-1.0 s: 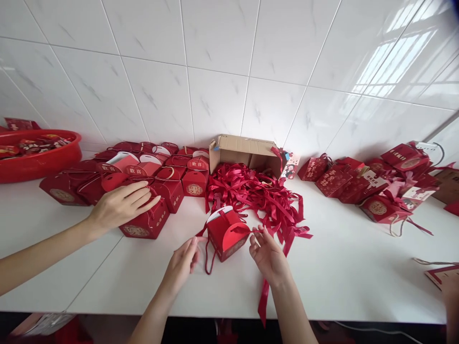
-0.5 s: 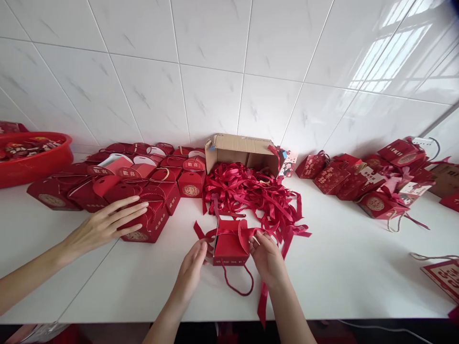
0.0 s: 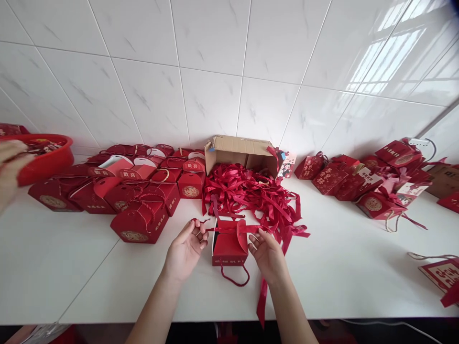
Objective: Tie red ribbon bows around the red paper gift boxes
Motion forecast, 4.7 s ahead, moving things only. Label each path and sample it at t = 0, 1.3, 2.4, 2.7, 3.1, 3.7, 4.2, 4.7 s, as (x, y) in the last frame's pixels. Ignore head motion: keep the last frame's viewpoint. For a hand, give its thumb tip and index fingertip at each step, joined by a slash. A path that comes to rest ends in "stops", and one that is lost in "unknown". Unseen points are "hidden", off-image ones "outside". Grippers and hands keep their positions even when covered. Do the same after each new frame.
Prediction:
red satin ribbon: (229, 229) (226, 236) (231, 231) (231, 233) (231, 234) (242, 198) (235, 204) (235, 203)
left hand: (198, 222)/(198, 225) (191, 238)/(193, 242) (187, 200)/(189, 197) (208, 189)/(207, 187) (216, 185)/(213, 182) (236, 196)/(230, 190) (236, 201)/(231, 186) (231, 192)/(230, 191)
right hand: (260, 229)/(260, 232) (264, 238)/(266, 242) (279, 205)/(278, 201) (278, 189)/(275, 190) (270, 181)/(267, 191) (253, 187)/(252, 194) (246, 199)/(238, 202) (248, 202)/(235, 207)

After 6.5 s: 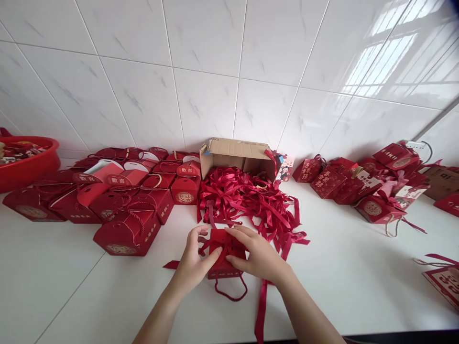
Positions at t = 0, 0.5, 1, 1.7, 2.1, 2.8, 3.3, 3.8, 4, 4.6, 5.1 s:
red satin ribbon: (225, 247) (228, 246) (229, 245) (228, 249) (239, 245) (232, 241) (230, 241) (236, 239) (241, 234) (229, 239) (230, 240)
left hand: (217, 245)/(209, 231) (221, 247)/(210, 243) (216, 241)/(202, 257) (210, 244)/(196, 257) (231, 246)/(224, 229) (223, 240)/(218, 219) (217, 243)/(204, 259) (243, 223)/(247, 230) (236, 230)/(236, 221) (225, 243)/(224, 244) (226, 241)/(226, 242)
right hand: (230, 259)/(223, 229) (239, 248)/(238, 228) (243, 245)/(254, 258) (249, 250)/(253, 254) (260, 240)/(256, 224) (233, 240)/(228, 247) (233, 240)/(228, 246) (228, 247)/(230, 257) (231, 241)/(241, 260) (232, 240)/(236, 237) (232, 244)/(229, 246)

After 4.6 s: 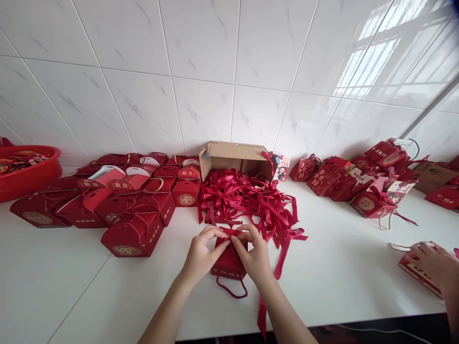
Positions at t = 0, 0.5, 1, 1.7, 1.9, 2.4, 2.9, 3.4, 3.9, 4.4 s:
red paper gift box: (229, 257) (229, 257) (228, 261) (227, 266) stops
red satin ribbon: (230, 235) (231, 236) (228, 240) (228, 253) (228, 253) (224, 258) (223, 262) (222, 264) (230, 258) (229, 257)
left hand: (226, 240)/(226, 241) (227, 238)/(227, 240) (226, 243)/(226, 237) (219, 248)/(225, 251) (219, 248)/(225, 253) (216, 244)/(222, 250) (216, 249)/(221, 251) (220, 247)/(219, 257) (228, 250)/(214, 255) (229, 256)/(217, 254)
right hand: (233, 236)/(237, 234) (233, 241)/(230, 242) (231, 240)/(226, 245) (239, 249)/(234, 240) (233, 243)/(232, 243) (239, 259)/(217, 262) (236, 262)/(218, 267) (237, 261)/(218, 270) (241, 251)/(242, 252) (241, 251)/(237, 242)

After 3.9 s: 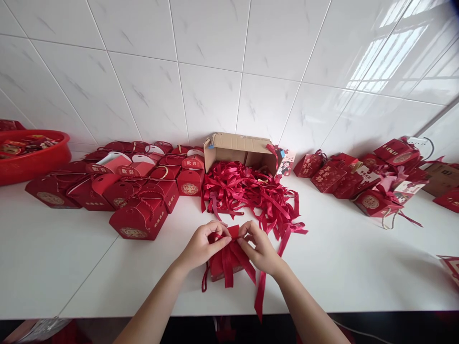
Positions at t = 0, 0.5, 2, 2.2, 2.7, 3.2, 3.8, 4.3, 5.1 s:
red paper gift box: (226, 255) (225, 254) (227, 255) (228, 255) (229, 257) (226, 256) (224, 257) (226, 259) (342, 209)
red satin ribbon: (230, 245) (229, 244) (230, 243) (232, 241) (234, 238) (231, 242) (230, 242) (228, 247) (347, 201)
left hand: (229, 237)/(215, 241) (230, 243)/(219, 240) (231, 241)/(214, 242) (231, 238)/(218, 242) (235, 238)/(222, 244) (234, 238)/(225, 240) (232, 242)/(217, 242) (196, 227)/(208, 222) (178, 241)/(169, 231)
right hand: (242, 239)/(242, 240) (241, 239)/(238, 230) (244, 228)/(243, 235) (244, 227)/(243, 233) (245, 238)/(249, 237) (245, 240)/(248, 230) (242, 236)/(243, 241) (258, 292)/(253, 219) (323, 216)/(364, 213)

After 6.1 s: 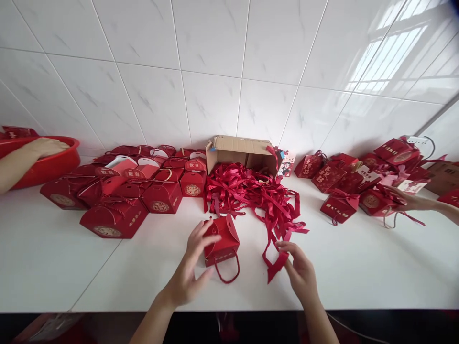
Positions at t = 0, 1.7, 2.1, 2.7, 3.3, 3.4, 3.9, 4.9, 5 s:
red paper gift box: (221, 241) (229, 250) (225, 250) (228, 255) (227, 254) (228, 252) stops
red satin ribbon: (276, 260) (261, 239) (256, 246) (226, 261) (221, 261) (221, 260) (200, 239) (229, 237) (228, 237)
left hand: (215, 262)/(221, 241) (228, 223)/(230, 220) (211, 238)/(210, 236) (209, 235)/(208, 235) (210, 231)/(211, 241) (212, 232)/(213, 240) (165, 241)/(162, 244) (207, 262)/(210, 255) (208, 253)/(210, 242)
right hand: (282, 255)/(279, 253) (246, 221)/(242, 223) (290, 219)/(283, 230) (218, 234)/(217, 242) (221, 239)/(219, 245) (220, 238)/(218, 245) (253, 241)/(251, 232) (259, 253)/(251, 254) (256, 252)/(247, 249)

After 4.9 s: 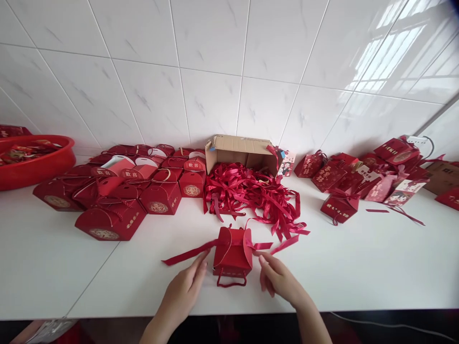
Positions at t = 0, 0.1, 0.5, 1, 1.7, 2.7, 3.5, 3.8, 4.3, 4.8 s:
red satin ribbon: (233, 245) (232, 243) (233, 242) (234, 242) (234, 241) (235, 243) (249, 203) (241, 212) (239, 209) (234, 243)
left hand: (208, 266)/(211, 259) (209, 256)/(210, 245) (205, 232)/(207, 228) (203, 236)/(200, 239) (179, 220)/(175, 222) (202, 196)/(200, 197) (249, 211)/(245, 204) (238, 206)/(236, 201) (226, 212)/(221, 182) (183, 246)/(184, 240)
right hand: (261, 256)/(252, 257) (258, 255)/(248, 252) (261, 245)/(262, 244) (274, 241)/(277, 241) (290, 230)/(285, 229) (284, 208)/(280, 205) (258, 209)/(244, 209) (254, 217)/(238, 219) (276, 213)/(263, 208) (297, 248)/(300, 241)

